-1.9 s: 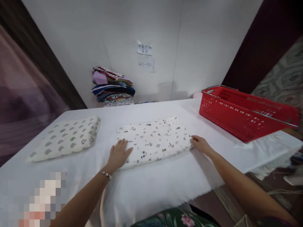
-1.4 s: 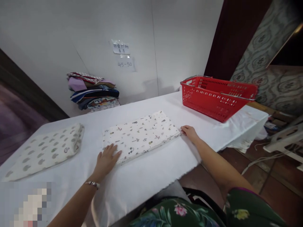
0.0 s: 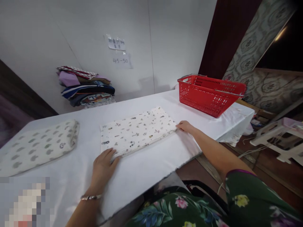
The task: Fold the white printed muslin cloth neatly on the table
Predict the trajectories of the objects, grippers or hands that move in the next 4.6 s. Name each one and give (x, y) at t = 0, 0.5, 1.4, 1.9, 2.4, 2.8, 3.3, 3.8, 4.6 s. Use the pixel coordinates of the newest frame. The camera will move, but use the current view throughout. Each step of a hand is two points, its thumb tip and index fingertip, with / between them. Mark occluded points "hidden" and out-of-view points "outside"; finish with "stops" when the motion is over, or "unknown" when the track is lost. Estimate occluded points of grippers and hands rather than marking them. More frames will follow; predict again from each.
white muslin cloth with small plant prints: (138, 131) (142, 131) (141, 131) (141, 131) (140, 131) (135, 131) (135, 130) (134, 131) (132, 136)
left hand: (118, 156)/(116, 151) (110, 162)/(115, 155) (105, 154)/(101, 152) (108, 150)/(104, 155) (103, 153)/(102, 154) (104, 154)/(101, 153) (104, 156)/(103, 154) stops
right hand: (176, 126)/(178, 128) (177, 128)/(179, 129) (156, 136)/(156, 131) (155, 134)/(155, 129) (141, 135)/(141, 129) (109, 137)/(110, 138) (101, 134)/(106, 133) (104, 131)/(105, 127) (103, 127)/(105, 128)

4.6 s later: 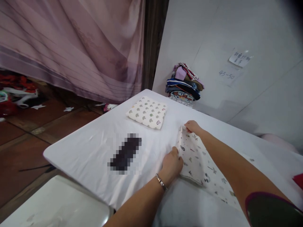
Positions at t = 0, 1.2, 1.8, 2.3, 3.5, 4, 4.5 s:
white muslin cloth with small plant prints: (213, 165) (216, 162) (223, 160) (234, 173) (244, 173) (291, 186) (228, 168)
left hand: (178, 159)/(178, 154) (181, 157)/(180, 148) (185, 160)/(186, 151) (196, 170)/(200, 157) (300, 225)/(298, 216) (293, 197)/(294, 180) (183, 163)/(176, 151)
right hand: (184, 126)/(184, 127) (180, 142)/(180, 137) (177, 138)/(177, 128) (202, 135)/(202, 120) (264, 171)/(259, 157) unknown

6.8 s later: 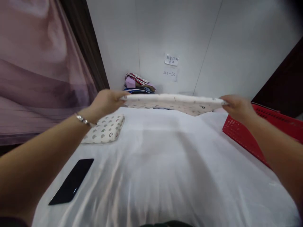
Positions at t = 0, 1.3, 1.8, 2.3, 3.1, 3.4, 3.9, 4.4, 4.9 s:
white muslin cloth with small plant prints: (174, 103) (170, 164) (170, 163) (171, 165) (171, 165) (170, 163) (165, 168) (167, 166) (168, 167)
right hand: (223, 105)/(217, 102) (201, 165)/(198, 152) (215, 152)/(211, 148) (209, 156)/(210, 159) (162, 144)/(163, 137) (164, 136)/(163, 133) (174, 142)/(174, 142) (174, 135)/(175, 138) (198, 138)/(200, 138)

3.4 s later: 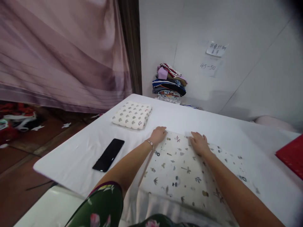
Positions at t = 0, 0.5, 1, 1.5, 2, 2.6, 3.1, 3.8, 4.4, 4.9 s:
white muslin cloth with small plant prints: (194, 169) (189, 173) (191, 172) (191, 173) (191, 170) (193, 168) (197, 170) (200, 174) (202, 180) (202, 182)
left hand: (165, 132)/(166, 129) (165, 136)/(169, 137) (173, 131)/(170, 134) (168, 131)/(164, 129) (164, 140)/(159, 134) (156, 163)/(152, 154) (157, 165)/(151, 158) (153, 169)/(150, 159) (154, 162)/(151, 156) (152, 166)/(150, 160)
right hand: (191, 138)/(191, 133) (204, 148)/(202, 148) (205, 140)/(204, 144) (235, 152)/(237, 153) (247, 180)/(253, 173) (263, 206)/(265, 192) (267, 215)/(267, 196) outside/(272, 211) (260, 203)/(265, 193) (261, 206)/(263, 196)

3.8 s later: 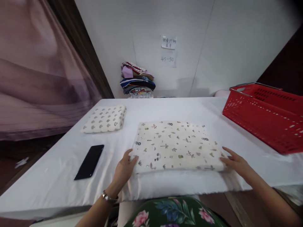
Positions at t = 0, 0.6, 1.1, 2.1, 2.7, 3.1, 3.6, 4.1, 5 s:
white muslin cloth with small plant prints: (174, 145) (177, 149) (177, 150) (172, 150) (172, 151) (173, 152) (177, 151) (178, 149) (179, 152)
left hand: (136, 157)/(132, 151) (136, 151)/(133, 148) (135, 155)/(133, 152) (150, 130)/(152, 131) (151, 128)/(149, 130) (151, 128)/(148, 130) (144, 129)/(141, 126) (142, 138)/(137, 131) (137, 158)/(134, 158)
right hand: (220, 157)/(221, 148) (212, 146)/(216, 140) (214, 148)/(217, 143) (189, 128)/(186, 129) (186, 124)/(188, 126) (189, 124)/(191, 125) (203, 129)/(205, 125) (206, 135)/(208, 130) (218, 157)/(220, 148)

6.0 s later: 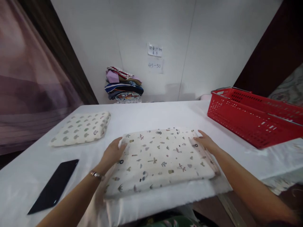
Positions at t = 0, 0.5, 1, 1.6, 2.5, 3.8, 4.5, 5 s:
left hand: (126, 143)/(122, 138) (133, 132)/(133, 134) (136, 132)/(136, 130) (153, 140)/(151, 131) (139, 173)/(139, 159) (122, 166)/(119, 159) (122, 167)/(121, 160) (120, 164)/(119, 158)
right hand: (194, 137)/(198, 131) (190, 128)/(191, 123) (185, 129)/(185, 122) (169, 140)/(166, 131) (187, 156)/(185, 146) (200, 151)/(201, 149) (200, 153)/(200, 151) (200, 146)/(195, 143)

